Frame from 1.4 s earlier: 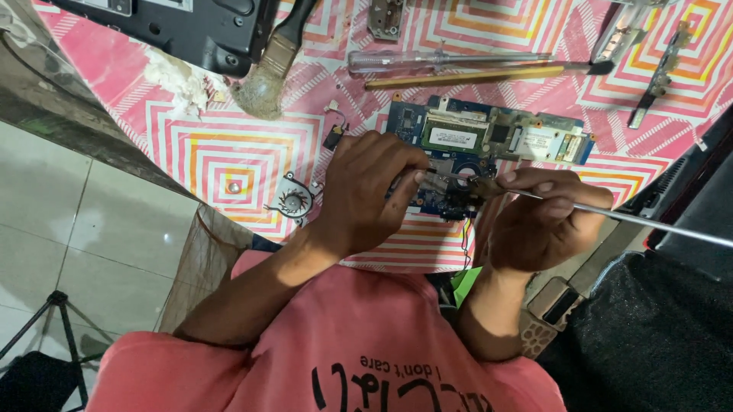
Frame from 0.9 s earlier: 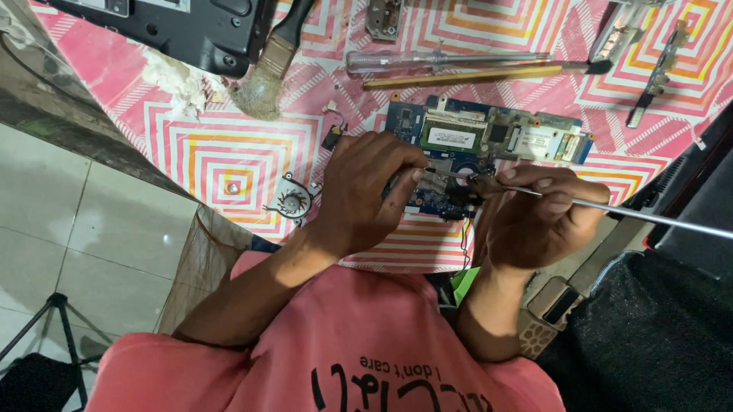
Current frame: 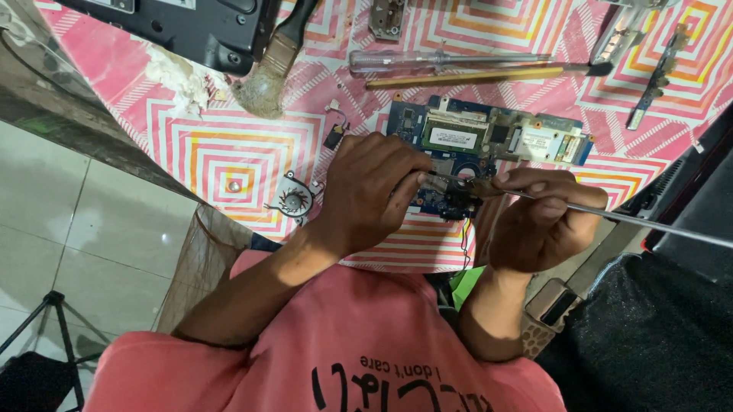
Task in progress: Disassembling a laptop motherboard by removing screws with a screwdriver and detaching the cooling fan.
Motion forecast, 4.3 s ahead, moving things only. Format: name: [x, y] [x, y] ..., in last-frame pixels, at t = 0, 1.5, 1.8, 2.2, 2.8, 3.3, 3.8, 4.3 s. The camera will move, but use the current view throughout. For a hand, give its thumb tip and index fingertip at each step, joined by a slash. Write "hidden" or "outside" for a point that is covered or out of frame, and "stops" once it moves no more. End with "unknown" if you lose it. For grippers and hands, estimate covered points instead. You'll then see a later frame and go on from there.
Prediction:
long screwdriver with blue and white handle: [641, 221] [597, 240] [598, 238] [619, 241] [722, 244] [690, 167] [680, 183] [709, 217]
left hand: [421, 174]/[427, 167] [411, 162]/[431, 156] [411, 163]/[432, 155] [440, 191]/[453, 158] [474, 214]/[477, 191] [471, 230]/[495, 204] [475, 229]/[483, 195] [470, 215]/[497, 179]
right hand: [561, 210]/[547, 194] [501, 196]/[493, 189] [494, 188]/[491, 188] [478, 183]/[493, 182] [475, 205]/[495, 193] [497, 189]/[509, 212] [477, 187]/[503, 171] [490, 186]/[503, 177]

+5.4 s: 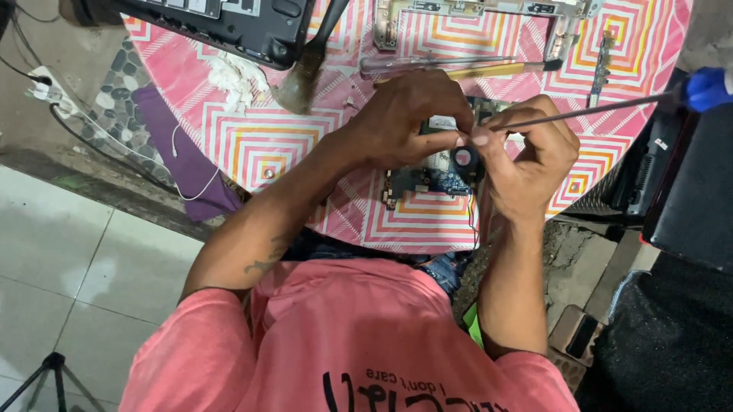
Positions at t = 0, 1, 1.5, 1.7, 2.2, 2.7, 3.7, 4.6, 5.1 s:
long screwdriver with blue and white handle: [619, 105] hidden hidden [629, 158] [696, 192] [622, 107] [547, 89] [558, 78] [558, 78]
small laptop cooling fan: [317, 196] [317, 196] [317, 196] [317, 196] [317, 196] [317, 196] [321, 200] [430, 171] [474, 175]
left hand: [455, 146]/[463, 130] [399, 160]/[458, 107] [399, 150]/[445, 102] [395, 153]/[439, 97] [418, 178]/[449, 119] [439, 84]/[445, 74] [340, 215]/[318, 166] [447, 163]/[457, 152] [490, 169]/[494, 164]

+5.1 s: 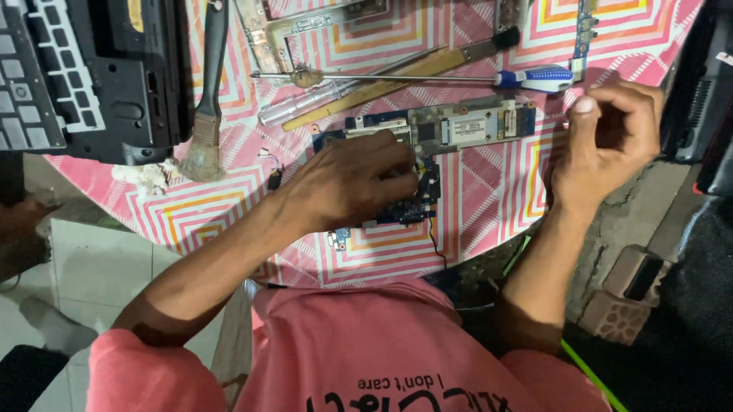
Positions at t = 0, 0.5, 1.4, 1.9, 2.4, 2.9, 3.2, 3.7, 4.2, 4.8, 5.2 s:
small laptop cooling fan: [417, 172] [426, 189] [432, 186] [432, 190] [432, 189] [429, 188] stops
left hand: [405, 185]/[408, 180] [421, 189]/[413, 189] [421, 191]/[422, 182] [423, 189]/[423, 182] [421, 191]/[424, 183] [420, 188]/[426, 182] [418, 187]/[427, 178] [416, 188]/[426, 177] [417, 188]/[426, 179] [415, 190]/[420, 186] [407, 191]/[424, 187]
right hand: [583, 96]/[590, 94] [608, 84]/[609, 82] [611, 83]/[608, 83] [601, 86]/[601, 85] [604, 88]/[602, 88] [602, 88]/[599, 90] [600, 84]/[599, 87] [599, 87]/[598, 90] [605, 78]/[603, 81] [438, 195]/[445, 173] [449, 207]/[446, 198]

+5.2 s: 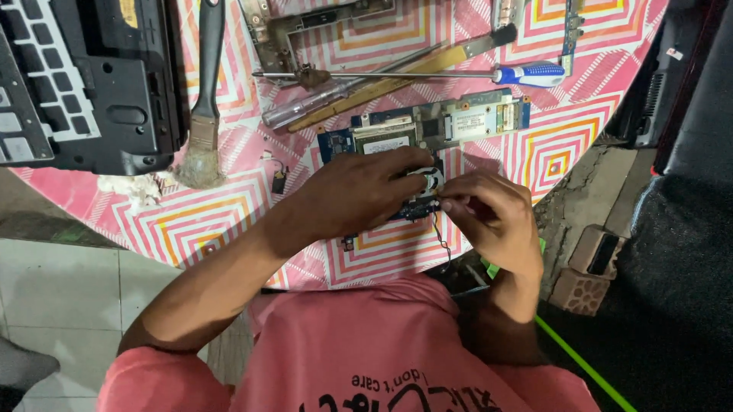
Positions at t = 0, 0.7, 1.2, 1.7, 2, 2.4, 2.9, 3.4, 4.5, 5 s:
right hand: [445, 203]/[442, 194] [439, 198]/[439, 194] [436, 207]/[435, 202] [434, 204]/[432, 202] [432, 201]/[433, 202] [434, 201]/[435, 199] [430, 206]/[434, 202] [428, 203]/[441, 198] [437, 205]/[435, 204] [444, 199]/[441, 200]

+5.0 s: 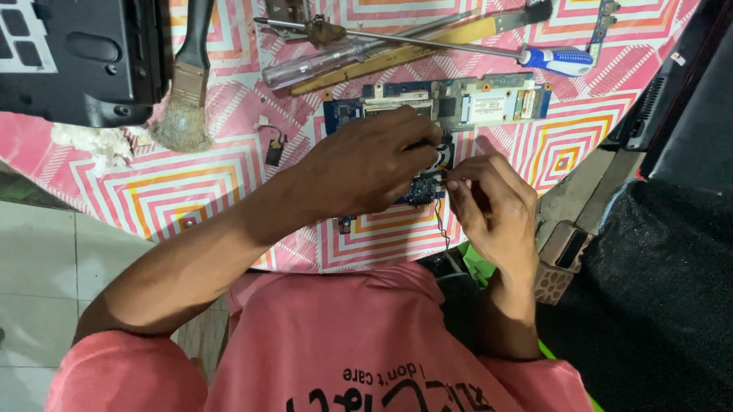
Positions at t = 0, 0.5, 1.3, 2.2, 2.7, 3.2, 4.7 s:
right hand: [454, 181]/[449, 183] [456, 176]/[454, 171] [440, 187]/[444, 182] [437, 185]/[445, 180] [438, 186]/[445, 182] [436, 187]/[449, 184] [445, 186]/[442, 180]

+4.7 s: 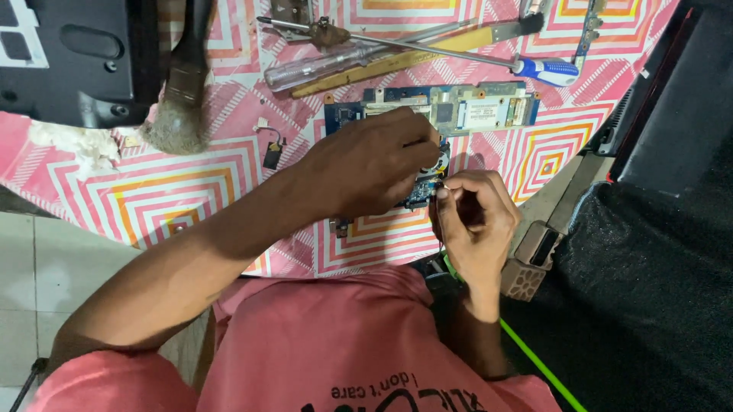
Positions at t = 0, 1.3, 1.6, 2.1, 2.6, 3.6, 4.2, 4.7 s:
left hand: [415, 165]/[432, 160] [408, 166]/[434, 153] [403, 168]/[432, 156] [427, 167]/[431, 160] [421, 160]/[439, 151] [420, 155]/[430, 148] [418, 161]/[417, 157] [420, 157]/[416, 154]
right hand: [445, 188]/[442, 183] [441, 182]/[437, 180] [441, 183]/[438, 181] [461, 186]/[459, 186] [456, 183]/[456, 185] [431, 184]/[435, 185] [431, 188]/[431, 185] [433, 189]/[430, 189]

